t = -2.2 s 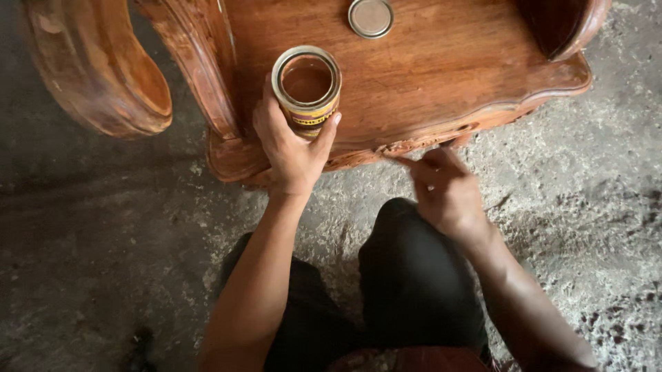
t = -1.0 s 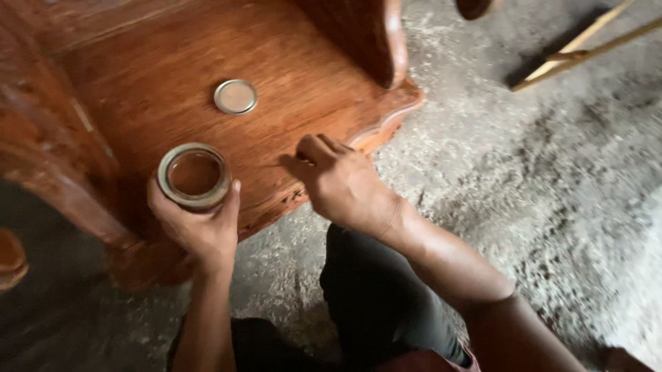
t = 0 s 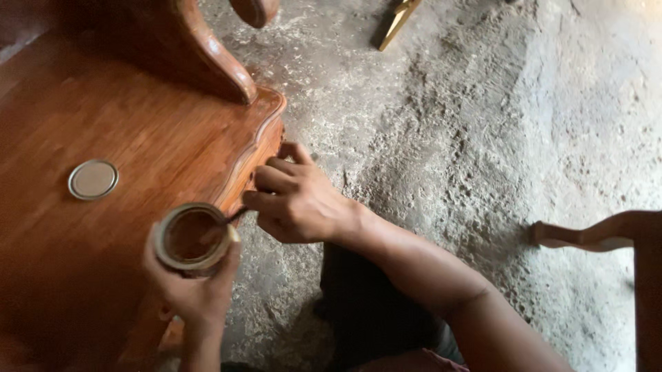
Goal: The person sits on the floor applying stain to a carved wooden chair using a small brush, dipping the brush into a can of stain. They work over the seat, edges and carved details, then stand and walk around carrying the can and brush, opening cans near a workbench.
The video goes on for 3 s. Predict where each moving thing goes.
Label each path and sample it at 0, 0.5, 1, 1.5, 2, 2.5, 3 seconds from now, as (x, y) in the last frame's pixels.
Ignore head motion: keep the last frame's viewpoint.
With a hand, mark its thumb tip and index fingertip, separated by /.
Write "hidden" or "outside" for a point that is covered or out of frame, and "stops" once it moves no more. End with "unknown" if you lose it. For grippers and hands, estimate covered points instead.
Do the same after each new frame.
small open can of brown stain: (192, 240) (272, 242) (263, 278) (248, 293) stops
thin metal putty knife: (233, 218) (286, 180) (267, 175) (177, 180) (231, 125) (120, 129) (44, 83)
carved wooden armchair: (119, 165) (119, 165) (119, 165) (119, 165) (119, 165) (69, 180) (52, 146)
left hand: (232, 242)/(158, 231) (289, 248)/(259, 227) (278, 281)/(251, 264) outside unknown
right hand: (268, 203)/(257, 200) (307, 174)/(309, 174) (289, 165)/(286, 166) (201, 175)/(196, 176) (249, 135)/(246, 135) (149, 134)/(147, 126) (76, 88)/(77, 64)

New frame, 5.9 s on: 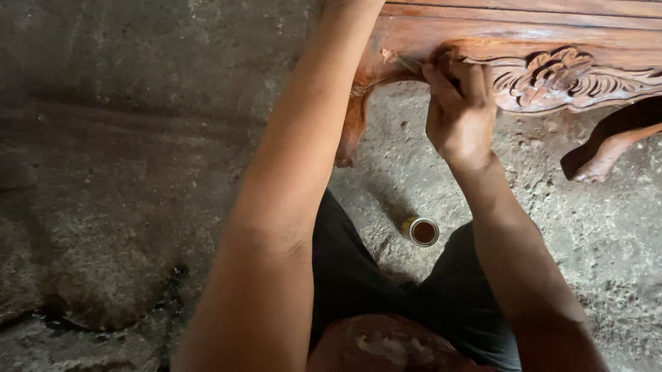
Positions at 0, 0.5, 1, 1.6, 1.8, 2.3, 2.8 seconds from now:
thin metal putty knife: (410, 64) (412, 60) (416, 45) (416, 48) (407, 46) (402, 56) (413, 46)
right hand: (438, 90)/(426, 74) (441, 82)/(428, 65) (448, 63)/(433, 55) (434, 63)/(421, 48) (435, 63)/(417, 48) stops

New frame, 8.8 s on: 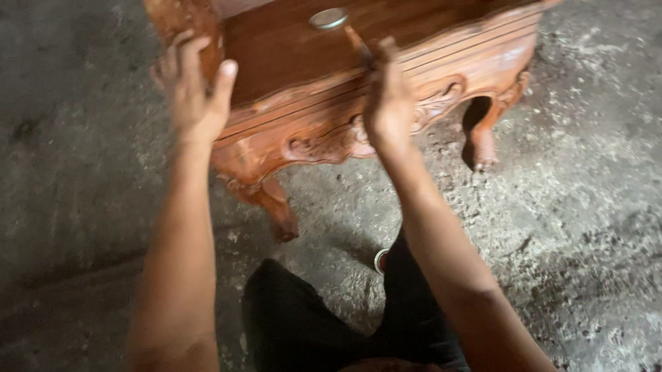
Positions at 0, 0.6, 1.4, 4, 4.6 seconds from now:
thin metal putty knife: (361, 49) (363, 67) (431, 99) (518, 120) (516, 97)
carved wooden armchair: (346, 77) (354, 55) (344, 74) (353, 82) (341, 63)
left hand: (231, 66)/(203, 40) (268, 34)/(249, 35) (275, 34)/(243, 32) (266, 22)/(245, 34) (259, 30)/(237, 34)
right hand: (380, 77)/(386, 49) (379, 85)/(388, 53) (437, 124)/(438, 103) (510, 126)/(519, 124) (493, 101)/(529, 90)

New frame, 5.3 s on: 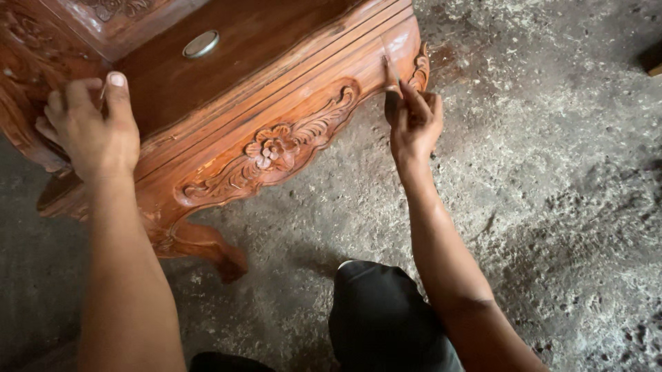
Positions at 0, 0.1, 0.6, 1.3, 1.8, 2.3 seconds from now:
thin metal putty knife: (392, 77) (390, 73) (380, 72) (390, 59) (427, 31) outside
carved wooden armchair: (228, 91) (228, 91) (229, 92) (232, 92) (224, 86) (224, 75)
left hand: (118, 80)/(99, 86) (120, 79)/(100, 88) (119, 77)/(103, 87) (124, 81)/(103, 89) (135, 85)/(108, 86) (147, 83)/(115, 84)
right hand: (395, 93)/(400, 84) (417, 93)/(410, 89) (393, 88)/(392, 78) (400, 83)/(401, 70) (434, 45)/(438, 37) outside

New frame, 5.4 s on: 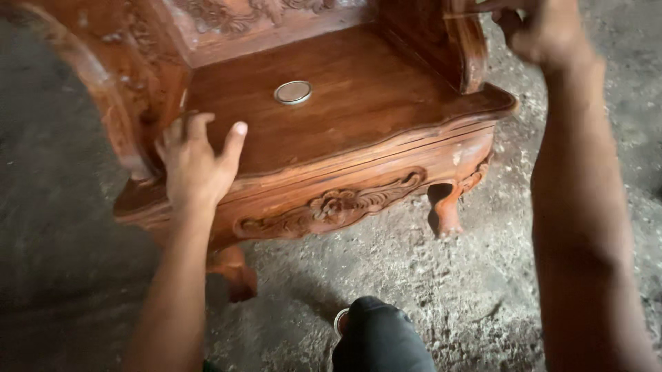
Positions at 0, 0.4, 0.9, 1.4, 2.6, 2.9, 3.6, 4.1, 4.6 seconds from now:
thin metal putty knife: (465, 12) (496, 22) (483, 1) outside (571, 81) (469, 189) (455, 176) (455, 174) (456, 161)
carved wooden armchair: (300, 124) (298, 126) (299, 111) (287, 105) (286, 117) (295, 117) (300, 121) stops
left hand: (241, 129)/(209, 118) (222, 119)/(203, 110) (364, 110)/(325, 75) (368, 113)/(324, 81) (365, 118)/(329, 93) (361, 112)/(323, 93) stops
right hand: (504, 10)/(496, 5) (513, 36)/(498, 13) (497, 32)/(481, 13) outside (555, 99)/(552, 89) (473, 200)/(478, 184) (448, 192)/(459, 175) (449, 194)/(459, 176) (451, 187)/(463, 168)

